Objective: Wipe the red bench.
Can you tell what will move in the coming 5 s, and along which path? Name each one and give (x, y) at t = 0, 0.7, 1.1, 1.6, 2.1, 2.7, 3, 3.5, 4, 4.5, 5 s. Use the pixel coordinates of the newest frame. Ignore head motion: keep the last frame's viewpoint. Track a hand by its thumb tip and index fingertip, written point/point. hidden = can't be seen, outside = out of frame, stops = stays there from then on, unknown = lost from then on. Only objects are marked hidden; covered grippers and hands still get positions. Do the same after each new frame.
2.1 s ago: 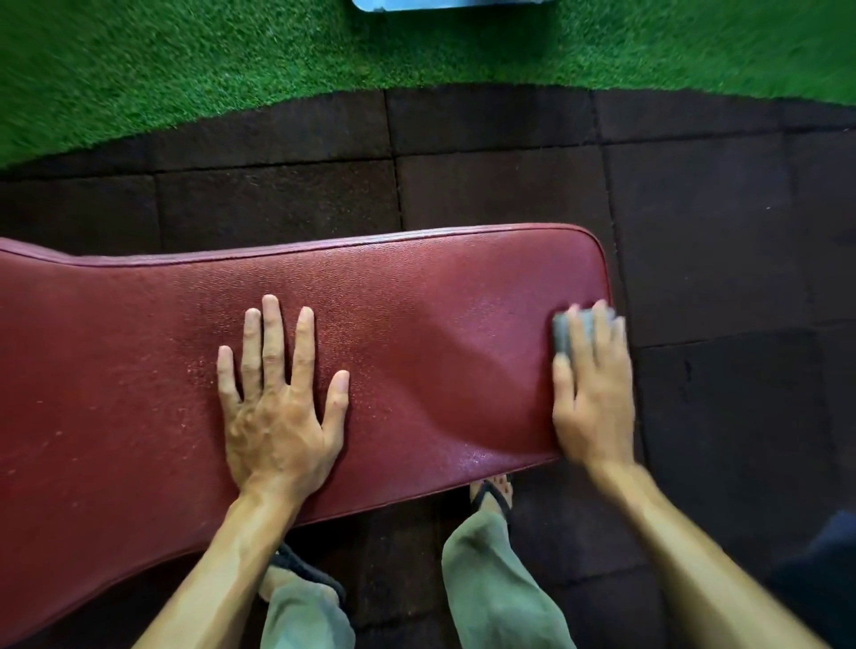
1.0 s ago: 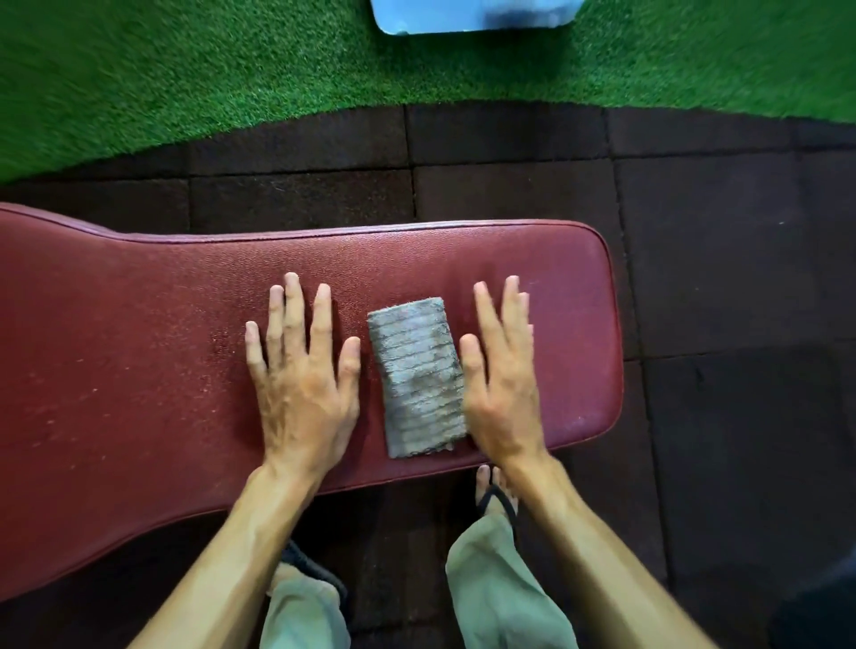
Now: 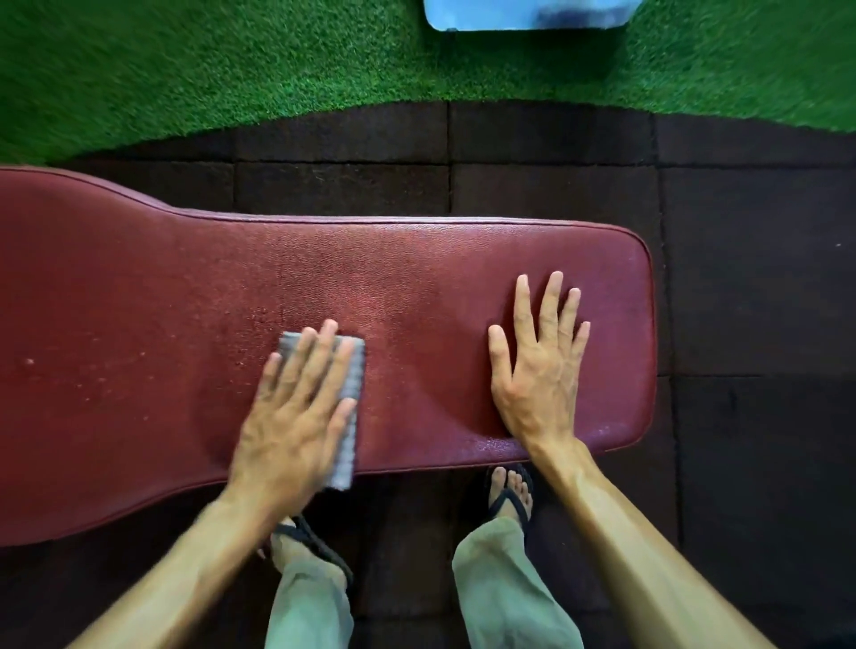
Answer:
folded gray rag: (320, 408) (213, 286) (122, 396) (89, 416) outside outside outside outside outside outside outside
left hand: (345, 400)/(343, 340) (257, 267)/(217, 210) (159, 382)/(151, 316) (124, 407)/(132, 342) (34, 438)/(52, 370) outside outside outside outside outside outside
right hand: (498, 328)/(530, 280) (383, 318)/(412, 269) (339, 319)/(370, 267) (307, 314)/(344, 264) (234, 314)/(276, 266) (70, 323)/(109, 266) (29, 325)/(59, 267) (28, 326)/(56, 265) (25, 326)/(53, 265) (27, 327)/(50, 265) (22, 327)/(45, 264)

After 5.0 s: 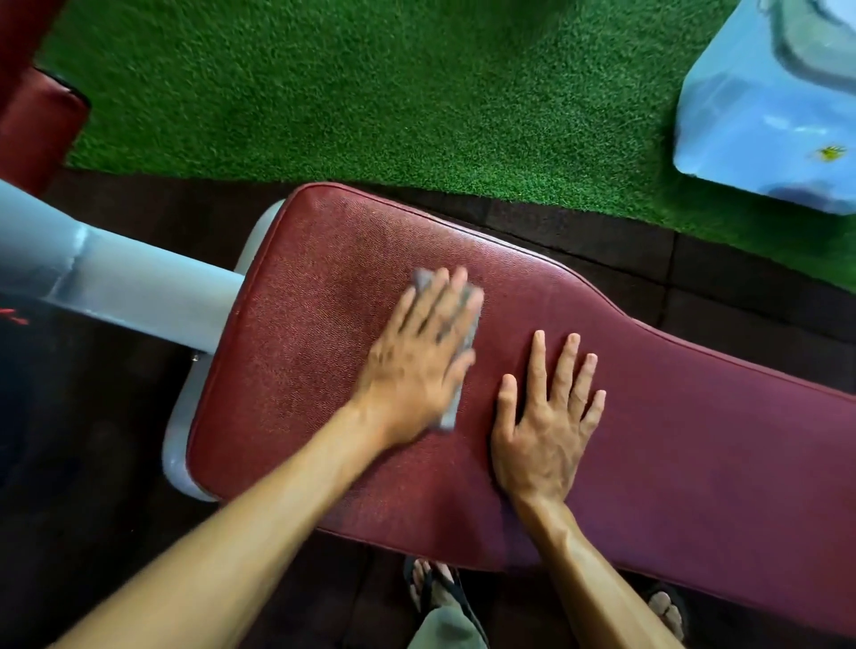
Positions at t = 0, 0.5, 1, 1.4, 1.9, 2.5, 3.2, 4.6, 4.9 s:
folded gray rag: (433, 348) (433, 295) (394, 329) (490, 501) (623, 451) (716, 466) (826, 534) outside outside
left hand: (468, 350)/(469, 289) (467, 290)/(454, 230) (427, 328)/(425, 268) (520, 514)/(537, 453) (659, 459)/(668, 402) (750, 473)/(750, 415) (853, 541)/outside (803, 467)/(795, 412) (803, 467)/(794, 412)
right hand: (513, 382)/(547, 338) (516, 394)/(546, 348) (578, 448)/(595, 396) (635, 468)/(654, 418) (684, 485)/(701, 435) (804, 513)/(819, 465) outside outside (844, 529)/outside

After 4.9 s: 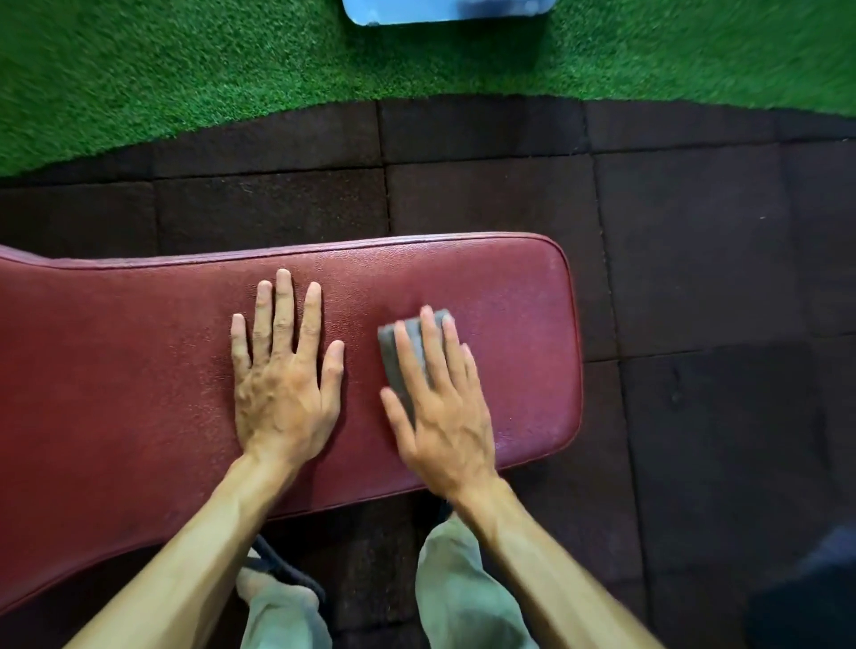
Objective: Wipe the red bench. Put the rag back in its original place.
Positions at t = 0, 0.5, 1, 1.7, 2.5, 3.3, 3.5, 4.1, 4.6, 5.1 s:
folded gray rag: (421, 379) (443, 335) (454, 397) outside outside outside outside outside outside outside
left hand: (331, 345)/(304, 289) (332, 347)/(303, 290) (335, 347)/(305, 291) outside outside outside outside outside outside outside
right hand: (390, 391)/(409, 328) (406, 326)/(436, 269) (446, 393)/(458, 341) outside outside outside outside outside outside outside

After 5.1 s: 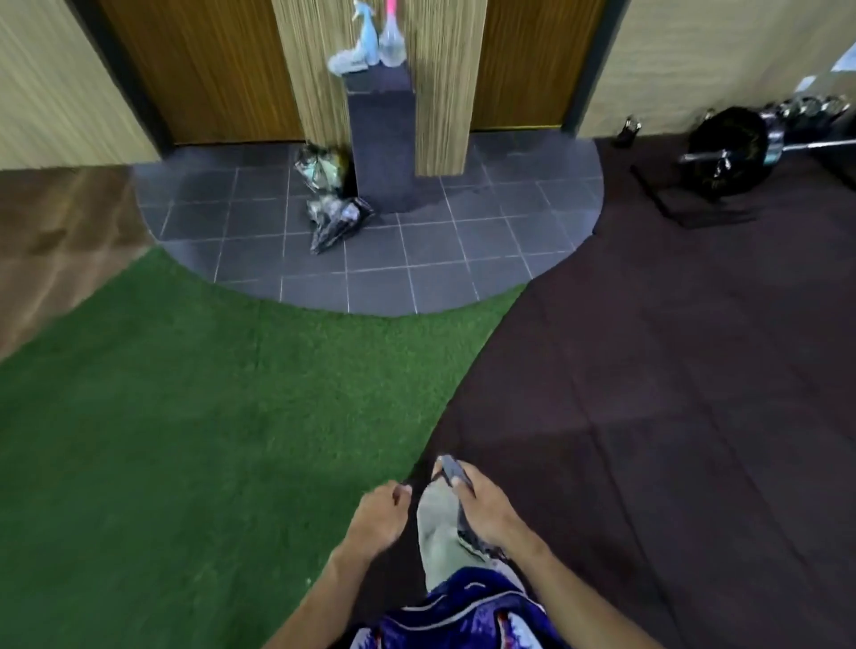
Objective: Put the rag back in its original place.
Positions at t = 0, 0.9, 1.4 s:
folded gray rag: (463, 503) (434, 157) (406, 85)
left hand: (407, 488)/(402, 510) (396, 141)/(395, 154) (376, 78)/(376, 89)
right hand: (453, 479)/(455, 463) (427, 142)/(428, 149) (400, 77)/(400, 83)

